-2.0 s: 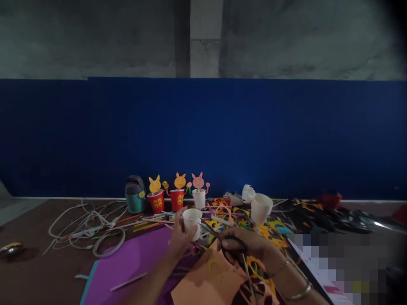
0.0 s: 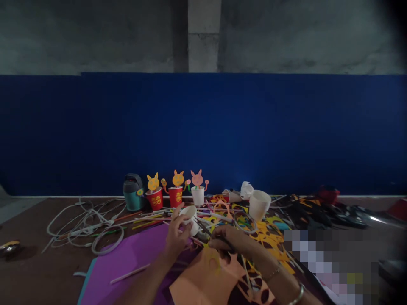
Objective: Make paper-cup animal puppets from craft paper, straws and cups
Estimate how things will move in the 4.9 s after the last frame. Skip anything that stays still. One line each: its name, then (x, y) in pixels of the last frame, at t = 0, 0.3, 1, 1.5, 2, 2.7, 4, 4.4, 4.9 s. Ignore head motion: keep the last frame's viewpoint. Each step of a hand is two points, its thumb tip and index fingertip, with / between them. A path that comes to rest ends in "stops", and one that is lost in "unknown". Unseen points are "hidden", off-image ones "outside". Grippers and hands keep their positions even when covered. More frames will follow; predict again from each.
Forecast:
black-handled scissors: (214, 237) (215, 234) (213, 234) (213, 234) (210, 234) (210, 232) (227, 225) (228, 226) (216, 233)
right hand: (210, 244)/(215, 248) (213, 230)/(213, 242) (214, 239)/(215, 246) (213, 239)/(214, 248) (212, 240)/(215, 250) (210, 232)/(211, 244) (224, 232)/(227, 231) (226, 233)/(231, 229) (232, 222)/(234, 228)

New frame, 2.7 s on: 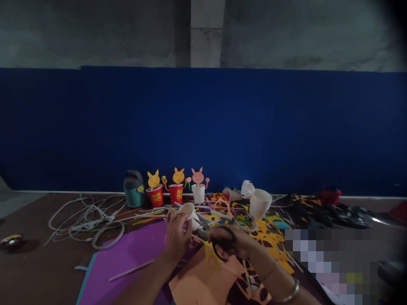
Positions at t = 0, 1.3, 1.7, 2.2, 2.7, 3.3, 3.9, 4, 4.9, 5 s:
small white paper cup: (190, 216) (190, 214) (193, 214) (193, 214) (194, 221) (203, 221) (203, 223) stops
black-handled scissors: (214, 232) (232, 226) (228, 226) (217, 239) stops
pale orange straw: hidden hidden hidden hidden (234, 211) (214, 213) (214, 222) (214, 222) (211, 225) (211, 225)
left hand: (190, 221)/(192, 216) (187, 217)/(188, 215) (190, 219)/(190, 216) (190, 219)/(190, 216) (190, 221)/(194, 213) (208, 232)/(195, 207) (203, 232)/(199, 212) (205, 231)/(200, 213) (198, 231)/(198, 211) (197, 231)/(198, 212)
right hand: (210, 230)/(211, 242) (224, 230)/(227, 229) (226, 231)/(231, 227) (232, 220)/(234, 227) (233, 209)/(234, 219) (209, 222)/(213, 227) (217, 221)/(210, 220) (216, 222)/(208, 220) (215, 226)/(211, 232) (216, 225)/(212, 232)

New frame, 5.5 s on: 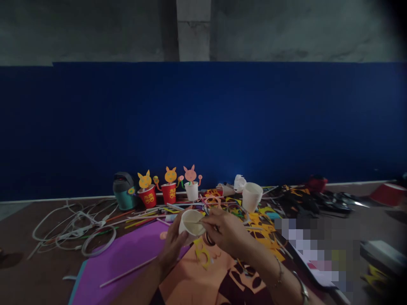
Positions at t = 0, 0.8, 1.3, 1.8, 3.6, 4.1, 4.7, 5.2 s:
small white paper cup: (191, 225) (192, 225) (192, 226) (199, 236) (185, 216) (190, 217) stops
pale orange straw: (201, 223) (202, 223) (200, 225) hidden (239, 222) (201, 239) (207, 238) (213, 188)
left hand: (187, 229)/(190, 211) (186, 229)/(187, 211) (190, 228)/(194, 215) (201, 240)/(204, 220) (190, 221)/(181, 205) (193, 224)/(189, 208) (195, 227)/(191, 211) (188, 223)/(184, 208)
right hand: (207, 224)/(203, 230) (209, 224)/(208, 234) (204, 224)/(203, 236) (203, 227)/(203, 240) (199, 225)/(187, 229) (193, 223)/(193, 224) (197, 223)/(197, 229) (214, 197)/(209, 193)

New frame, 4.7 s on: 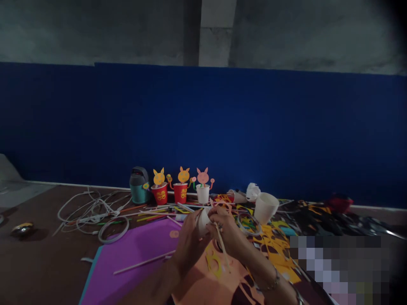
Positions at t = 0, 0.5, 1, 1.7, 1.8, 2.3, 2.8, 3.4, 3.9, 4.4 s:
small white paper cup: (204, 221) (203, 218) (195, 219) (200, 225) (206, 227) (201, 221) (196, 214) (201, 215) (202, 215) (197, 214)
pale orange straw: (221, 242) (230, 192) (216, 216) (217, 223) (215, 223) (212, 219) (217, 201) (212, 209) (213, 203) (215, 203)
left hand: (208, 229)/(205, 213) (202, 225)/(197, 208) (184, 212)/(191, 208) (190, 224)/(197, 217) (193, 225)/(197, 216) (196, 223)/(196, 211) (199, 220)/(189, 204) (203, 227)/(195, 208) (202, 225)/(192, 206) (203, 223)/(190, 204)
right hand: (211, 226)/(211, 231) (231, 202)/(225, 198) (228, 215)/(226, 218) (223, 224)/(223, 233) (222, 222)/(220, 230) (220, 219)/(217, 225) (219, 215)/(222, 222) (207, 218)/(208, 228) (210, 220)/(214, 225) (209, 219)/(211, 224)

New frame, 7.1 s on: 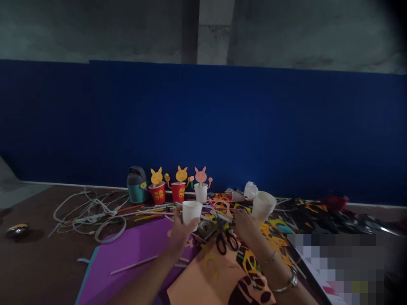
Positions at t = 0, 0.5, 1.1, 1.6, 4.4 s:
thin pale yellow straw: hidden (223, 218) (210, 229) (214, 241) (199, 241)
right hand: (239, 221)/(235, 214) (224, 221)/(226, 229) (222, 246)/(220, 255) (213, 239)/(208, 246) (207, 255)/(201, 260)

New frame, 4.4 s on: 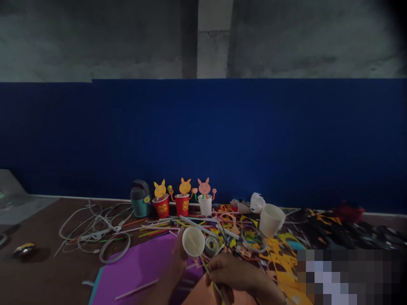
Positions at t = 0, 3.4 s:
thin pale yellow straw: (205, 265) (201, 253)
right hand: (214, 281)/(207, 288) (198, 256)/(204, 268)

